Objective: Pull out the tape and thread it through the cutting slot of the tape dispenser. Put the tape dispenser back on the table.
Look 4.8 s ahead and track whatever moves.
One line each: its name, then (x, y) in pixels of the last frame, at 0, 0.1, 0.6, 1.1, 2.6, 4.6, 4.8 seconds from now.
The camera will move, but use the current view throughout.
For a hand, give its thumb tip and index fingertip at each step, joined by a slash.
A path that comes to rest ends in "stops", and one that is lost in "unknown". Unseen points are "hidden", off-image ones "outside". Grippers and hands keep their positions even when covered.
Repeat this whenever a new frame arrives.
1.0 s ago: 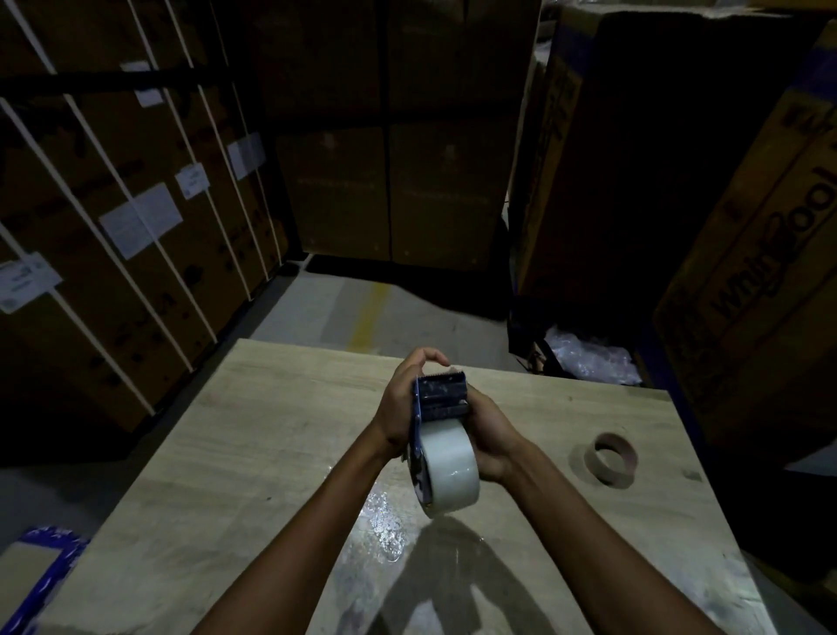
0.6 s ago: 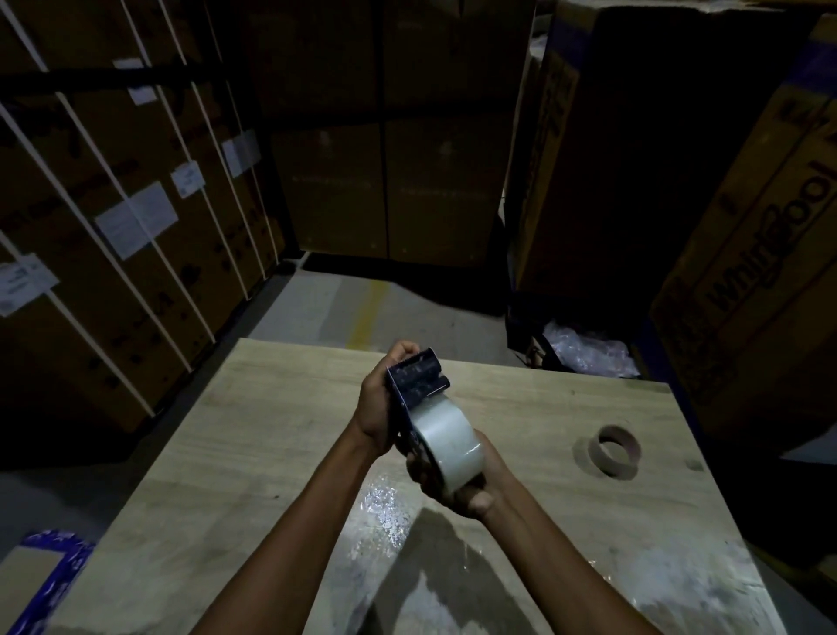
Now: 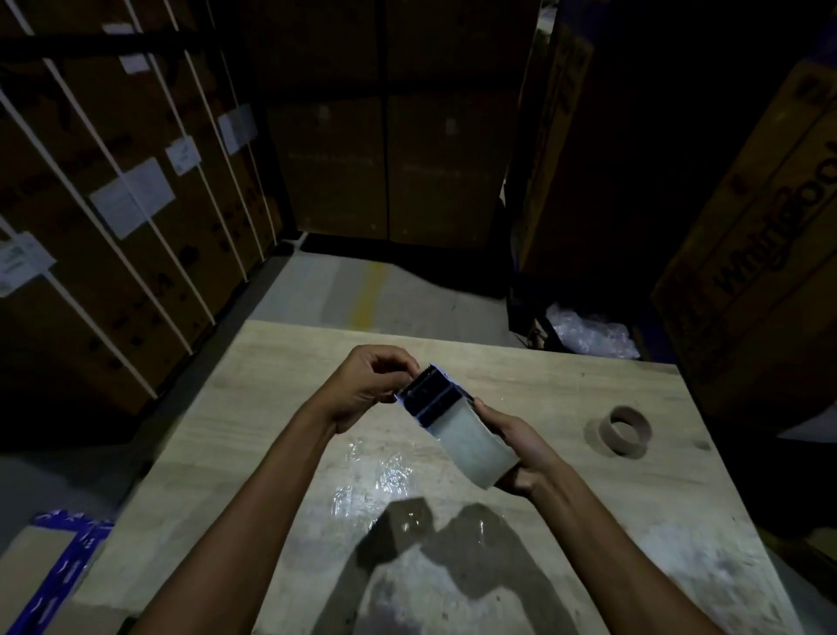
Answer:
blue tape dispenser with clear tape roll: (456, 427) (458, 428) (475, 457) (479, 456) (494, 459) (509, 487) (519, 480)
left hand: (414, 382)/(418, 378) (412, 385)/(419, 381) (420, 410)/(436, 411) (431, 415)/(428, 429) (459, 469)/(462, 468) (481, 510)/(474, 467) (472, 495)/(471, 458)
right hand: (466, 404)/(443, 406) (468, 405)/(445, 405) (487, 431)/(464, 432) (499, 429)/(495, 432) (488, 468)/(492, 454) (490, 471)/(502, 460) (489, 465)/(500, 459)

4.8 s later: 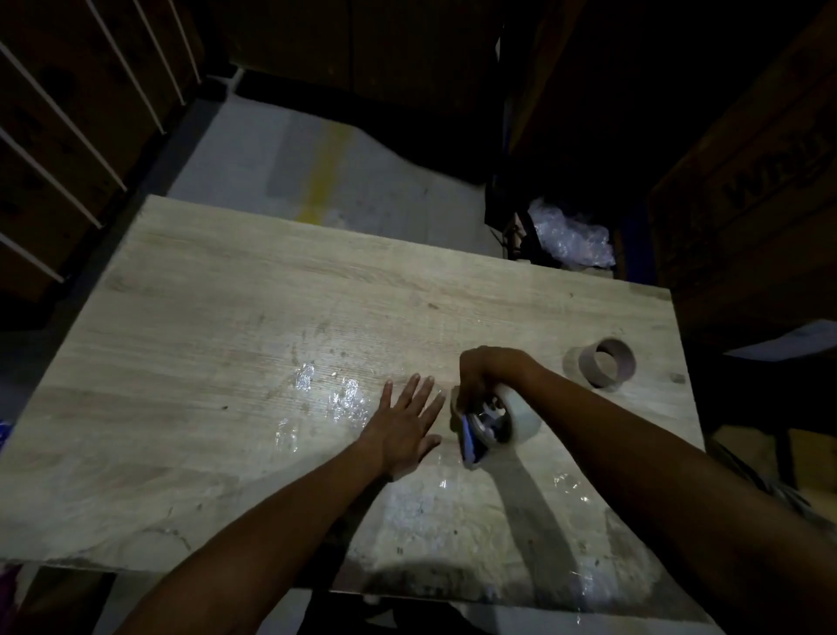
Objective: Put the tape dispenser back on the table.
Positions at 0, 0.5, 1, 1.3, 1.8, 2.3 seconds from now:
blue tape dispenser with clear tape roll: (492, 423) (469, 413) (440, 409) (430, 416) (434, 420) (434, 422)
left hand: (437, 431)/(438, 389) (373, 404)/(382, 415) (411, 405)/(410, 426) (407, 418)/(401, 425) (411, 429)/(401, 430) (411, 419)/(402, 414)
right hand: (460, 407)/(472, 397) (466, 379)/(471, 391) (461, 388)/(455, 396) (455, 399)/(449, 399) (462, 401)/(447, 417) (458, 410)/(450, 424)

